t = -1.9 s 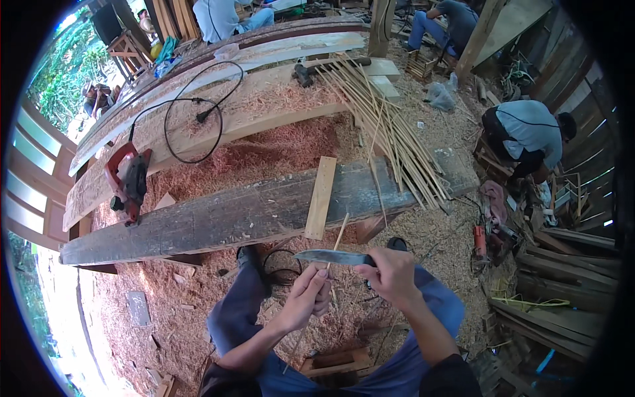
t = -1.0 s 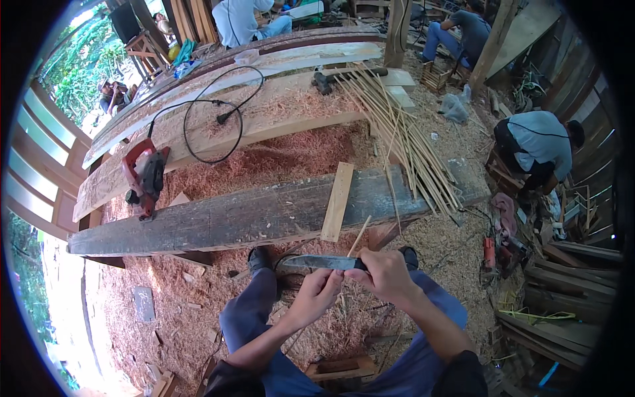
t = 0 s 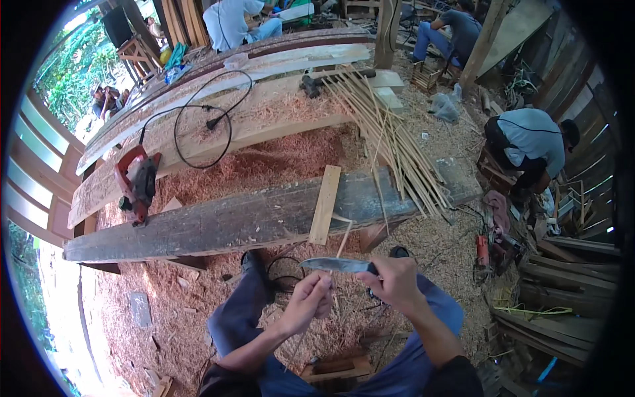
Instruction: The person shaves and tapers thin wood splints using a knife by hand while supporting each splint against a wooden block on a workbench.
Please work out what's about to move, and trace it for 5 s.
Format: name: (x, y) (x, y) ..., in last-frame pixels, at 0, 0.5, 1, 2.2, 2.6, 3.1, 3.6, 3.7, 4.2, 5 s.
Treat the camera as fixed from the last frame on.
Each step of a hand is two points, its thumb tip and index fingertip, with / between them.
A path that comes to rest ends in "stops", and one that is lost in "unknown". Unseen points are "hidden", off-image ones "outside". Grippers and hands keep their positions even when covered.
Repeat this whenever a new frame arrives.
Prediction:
black-handled knife: (353, 266) (343, 272) (354, 269) (339, 269) (360, 257) (348, 268) (389, 231) (412, 217) (340, 269) (359, 265)
right hand: (355, 274)/(379, 271) (347, 277)/(374, 273) (355, 274)/(379, 272) (342, 276)/(367, 274) (364, 257)/(389, 259) (347, 275)/(374, 271) (374, 243)/(396, 248) (400, 229)/(417, 241) (340, 274)/(365, 270) (358, 269)/(381, 266)

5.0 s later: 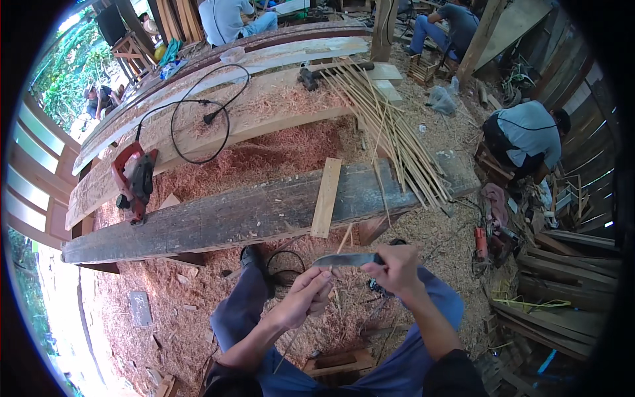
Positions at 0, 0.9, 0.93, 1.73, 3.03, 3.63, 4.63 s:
black-handled knife: (361, 259) (387, 250) (377, 258) (363, 253) (335, 264) (362, 254) (353, 255)
left hand: (325, 271)/(335, 279) (324, 268)/(320, 284) (324, 268)/(320, 284) (315, 264)/(318, 280) (328, 267)/(334, 279) (319, 265)/(329, 276) (318, 267)/(323, 276)
right hand: (360, 263)/(383, 260) (395, 244)/(415, 250) (382, 254)/(405, 256) (361, 256)/(383, 256) (336, 271)/(365, 263) (362, 257)/(383, 257) (348, 260)/(381, 258)

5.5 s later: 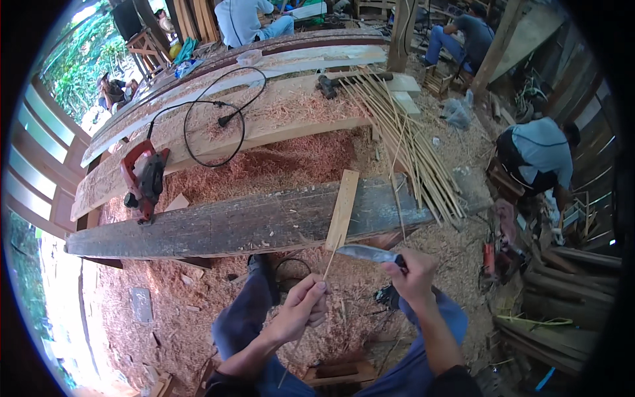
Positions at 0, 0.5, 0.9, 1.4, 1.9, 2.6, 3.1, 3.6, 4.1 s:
black-handled knife: (383, 256) (354, 275) (370, 272) (360, 273) (354, 283) (415, 249) (350, 270) (358, 276) (397, 241)
thin wood splint: (314, 303) (334, 306) (327, 307) (329, 309) (330, 310) (324, 311) (323, 309) (319, 308) (323, 313)
left hand: (322, 280)/(329, 289) (344, 284)/(349, 291) (336, 283)/(340, 292) (341, 285)/(344, 292) (340, 286)/(344, 300) (333, 285)/(334, 301) (336, 277)/(338, 296) (330, 281)/(334, 296) (334, 285)/(340, 297)
right hand: (389, 258)/(410, 265) (354, 281)/(381, 275) (372, 274)/(391, 275) (363, 276)/(389, 271) (355, 289)/(378, 283) (408, 256)/(424, 262) (352, 277)/(378, 272) (360, 281)/(382, 278) (399, 250)/(418, 259)

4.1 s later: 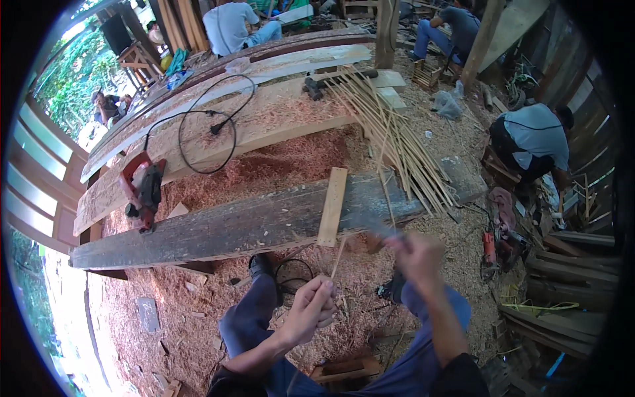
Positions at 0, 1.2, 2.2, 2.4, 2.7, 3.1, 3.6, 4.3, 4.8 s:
black-handled knife: (389, 234) (369, 233) (376, 206) (298, 271) (293, 271) (298, 267) (301, 271) (315, 262) (288, 278)
thin wood splint: (319, 308) (286, 352) (279, 315) (282, 314) (289, 305) (283, 303) (292, 301) (279, 313) (285, 309)
left hand: (328, 280)/(335, 291) (286, 325)/(294, 334) (283, 290)/(284, 288) (282, 277)/(290, 287) (289, 276)/(297, 289) (283, 274)/(295, 280) (297, 279)/(302, 291) (278, 279)/(288, 285) (288, 281)/(295, 298)
right hand: (391, 243)/(412, 251) (339, 259)/(373, 254) (346, 227)/(374, 237) (293, 277)/(325, 271) (291, 275)/(323, 266) (295, 271)/(327, 266) (298, 279)/(336, 266) (308, 268)/(341, 263) (286, 285)/(319, 272)

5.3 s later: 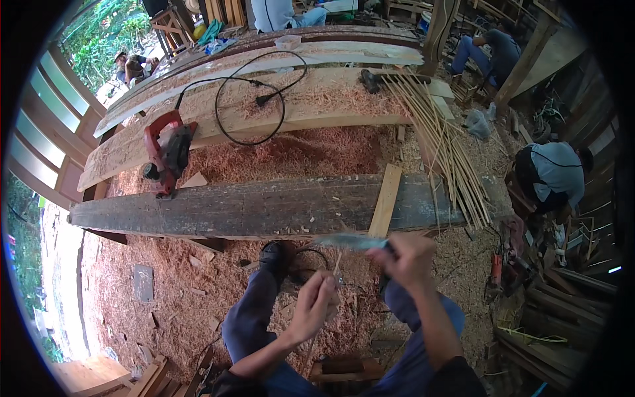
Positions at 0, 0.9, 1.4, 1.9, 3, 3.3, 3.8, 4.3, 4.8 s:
black-handled knife: (369, 243) (340, 276) (360, 264) (341, 273) (343, 275) (371, 247) (344, 274) (388, 246) (343, 275)
right hand: (370, 254)/(402, 254) (341, 283)/(373, 274) (359, 270)/(390, 267) (339, 281)/(371, 270) (342, 283)/(375, 275) (366, 259)/(398, 259) (344, 281)/(377, 275) (383, 256)/(406, 258) (342, 281)/(377, 274)

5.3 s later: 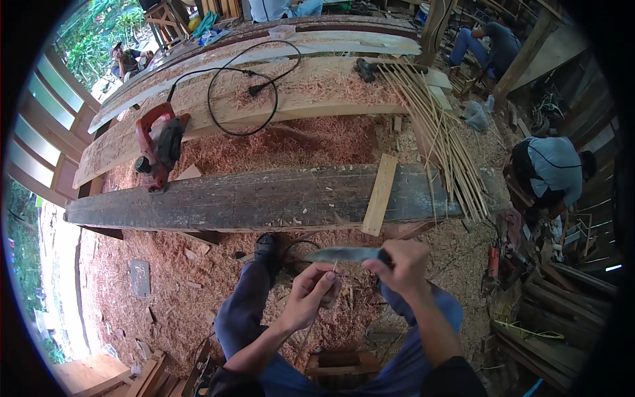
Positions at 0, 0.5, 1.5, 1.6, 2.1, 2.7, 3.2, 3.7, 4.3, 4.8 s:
black-handled knife: (362, 255) (343, 265) (370, 242) (340, 273) (429, 183) (415, 194) stops
thin wood splint: (319, 303) (322, 303) (318, 296) (319, 303) (336, 272) (362, 273) (353, 270) (408, 237) (377, 230) (320, 215)
flat pale wooden block: (379, 195) (379, 195) (379, 195) (379, 195) (379, 195) (379, 195) (379, 195) (379, 195) (365, 228) (306, 221)
left hand: (329, 270)/(341, 272) (335, 272)/(342, 281) (333, 276)/(338, 270) (335, 277)/(338, 273) (338, 263)/(339, 258) (364, 270)/(366, 264) (356, 271)/(352, 265) (353, 233)/(336, 229) (362, 256)/(354, 232) (307, 249)/(305, 228)
right hand: (363, 257)/(394, 258) (342, 270)/(377, 264) (351, 262)/(383, 259) (345, 271)/(377, 267) (427, 206)/(433, 196) (416, 213)/(421, 201) (357, 273)/(357, 262) (411, 230)/(398, 230) (375, 226)/(373, 223) (329, 222)/(328, 214)

